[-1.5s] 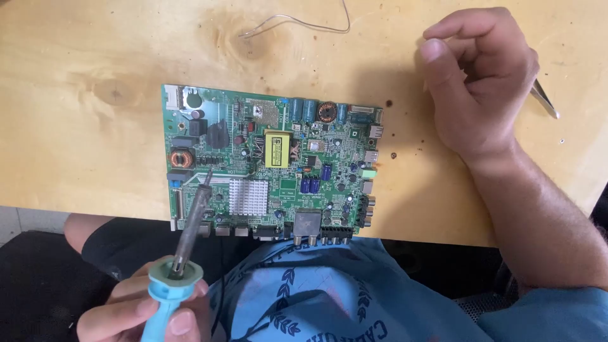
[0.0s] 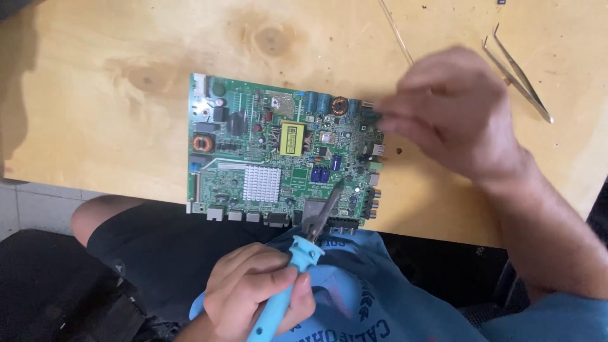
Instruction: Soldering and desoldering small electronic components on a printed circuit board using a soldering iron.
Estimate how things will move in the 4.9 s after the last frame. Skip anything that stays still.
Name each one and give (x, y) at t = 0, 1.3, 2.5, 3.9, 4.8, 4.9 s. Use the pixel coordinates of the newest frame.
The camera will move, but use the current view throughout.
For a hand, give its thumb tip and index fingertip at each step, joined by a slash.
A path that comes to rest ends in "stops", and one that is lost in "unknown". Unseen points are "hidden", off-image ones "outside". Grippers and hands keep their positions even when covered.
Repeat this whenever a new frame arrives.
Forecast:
soldering iron with light blue handle: (303, 256) (310, 241) (326, 251) (345, 251) stops
thin solder wire: (401, 40) (387, 63) (392, 63) (386, 64) stops
left hand: (312, 279)/(295, 270) (316, 264)/(301, 257) (337, 278)/(324, 269) (364, 275)/(350, 275) (357, 279)/(347, 277) (359, 281)/(351, 274)
right hand: (373, 121)/(381, 107) (363, 154)/(366, 151) (369, 154)/(372, 151) (365, 157)/(373, 154) stops

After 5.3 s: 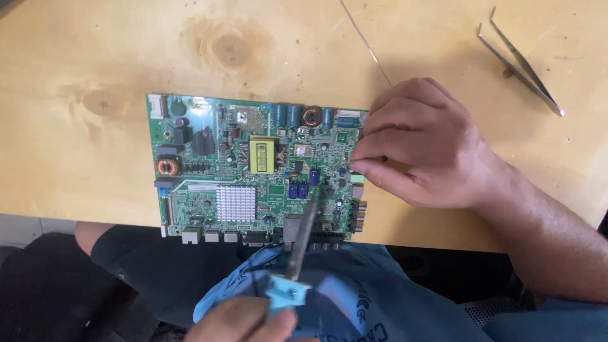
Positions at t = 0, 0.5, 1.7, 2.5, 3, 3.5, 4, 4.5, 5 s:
soldering iron with light blue handle: (286, 293) (314, 291) (324, 267) (320, 271) (269, 294) (284, 280) (303, 263) stops
left hand: outside/(299, 305) (330, 307)/(313, 296) (343, 284)/(323, 287) (345, 306)/(339, 290) (260, 333)/(255, 289) unknown

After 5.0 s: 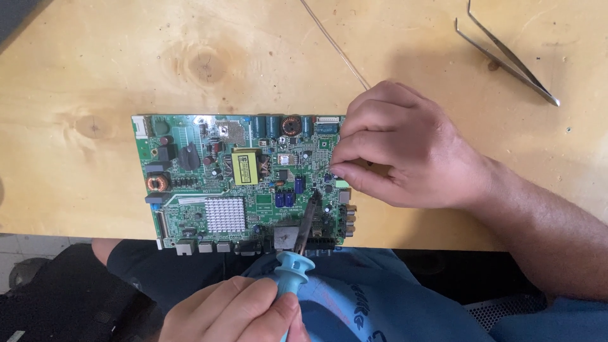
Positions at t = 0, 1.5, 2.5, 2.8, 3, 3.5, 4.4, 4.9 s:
left hand: (305, 321)/(293, 300) (298, 327)/(287, 301) (308, 325)/(293, 301) (308, 318)/(292, 300) (305, 326)/(291, 300) (296, 327)/(285, 304) (304, 324)/(293, 302) (320, 317)/(302, 302)

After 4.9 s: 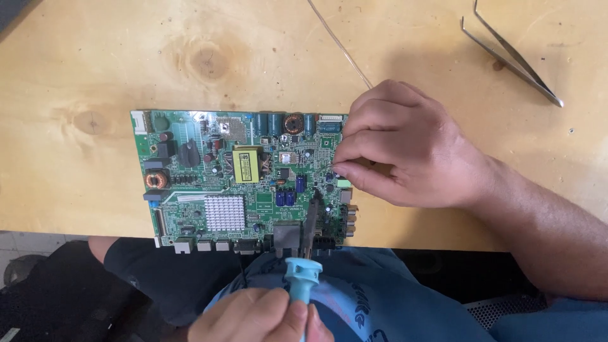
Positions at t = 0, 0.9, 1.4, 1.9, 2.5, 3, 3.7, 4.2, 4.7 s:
soldering iron with light blue handle: (302, 274) (316, 282) (314, 293) (282, 295) (295, 274) stops
thin solder wire: (351, 59) (351, 60) (349, 57) (343, 59) (340, 63) (337, 68) (339, 68) (338, 71) (342, 65)
left hand: (320, 316)/(303, 301) (342, 318)/(329, 302) (325, 322)/(306, 310) (294, 327)/(286, 321) (311, 308)/(297, 289) (313, 306)/(298, 290) (306, 303)/(294, 296) (309, 305)/(294, 285) (315, 309)/(295, 288)
right hand: (332, 161)/(342, 161) (330, 161)/(340, 160) (331, 160)/(341, 162) (328, 166)/(337, 168) (326, 174)/(332, 170) (316, 181)/(322, 172) (318, 178)/(327, 172) (318, 184)/(327, 179) (324, 173)/(332, 173)

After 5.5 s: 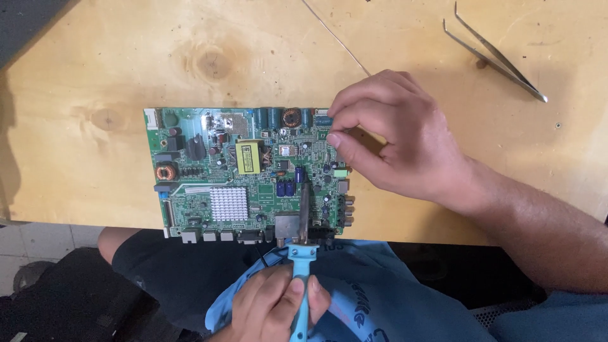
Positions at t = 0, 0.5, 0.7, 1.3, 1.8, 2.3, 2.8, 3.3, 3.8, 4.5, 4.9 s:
soldering iron with light blue handle: (302, 256) (304, 260) (307, 267) (313, 260) (315, 255) (315, 251) (317, 253) (225, 277) (190, 270) (262, 239) (258, 241)
thin solder wire: (348, 51) (344, 48) (340, 46) (335, 45) (333, 44) (325, 47) (324, 46) (321, 50) stops
left hand: (318, 296)/(296, 280) (323, 295)/(309, 275) (323, 292)/(307, 284) (335, 293)/(313, 275) (336, 283)/(320, 270) (337, 280)/(316, 272) (340, 283)/(317, 274) (240, 307)/(229, 297) (144, 301)/(162, 279) (248, 265)/(245, 245) (243, 264)/(244, 247)
right hand: (330, 134)/(336, 134) (329, 132)/(333, 133) (326, 132)/(333, 133) (325, 132)/(332, 133) (323, 136)/(334, 136) (322, 144)/(330, 145) (326, 142)/(333, 144) (330, 148)/(341, 153) (332, 153)/(338, 154) (330, 149)/(337, 156) (329, 148)/(337, 156)

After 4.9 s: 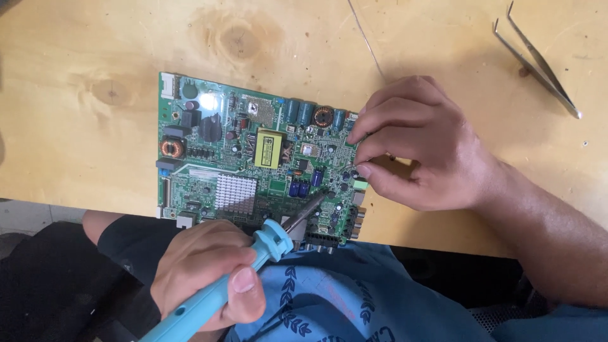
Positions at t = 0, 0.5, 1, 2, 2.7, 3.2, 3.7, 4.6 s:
soldering iron with light blue handle: (269, 243) (273, 241) (269, 232) (282, 244) (285, 252) (276, 239) (276, 243) (287, 256)
thin solder wire: (371, 53) (374, 52) (371, 56) (366, 64) (371, 68) (368, 61) (377, 60) (386, 60)
left hand: (251, 267)/(252, 247) (252, 267)/(252, 246) (245, 250)/(245, 236) (269, 271)/(259, 255) (277, 280)/(268, 266) (256, 251)/(241, 247) (266, 262)/(255, 250) (293, 288)/(285, 270)
right hand: (358, 157)/(363, 166) (358, 158)/(363, 167) (356, 163)/(362, 168) (349, 171)/(358, 179) (348, 178)/(358, 185) (352, 172)/(359, 179) (360, 167)/(366, 169) (364, 159)/(374, 164)

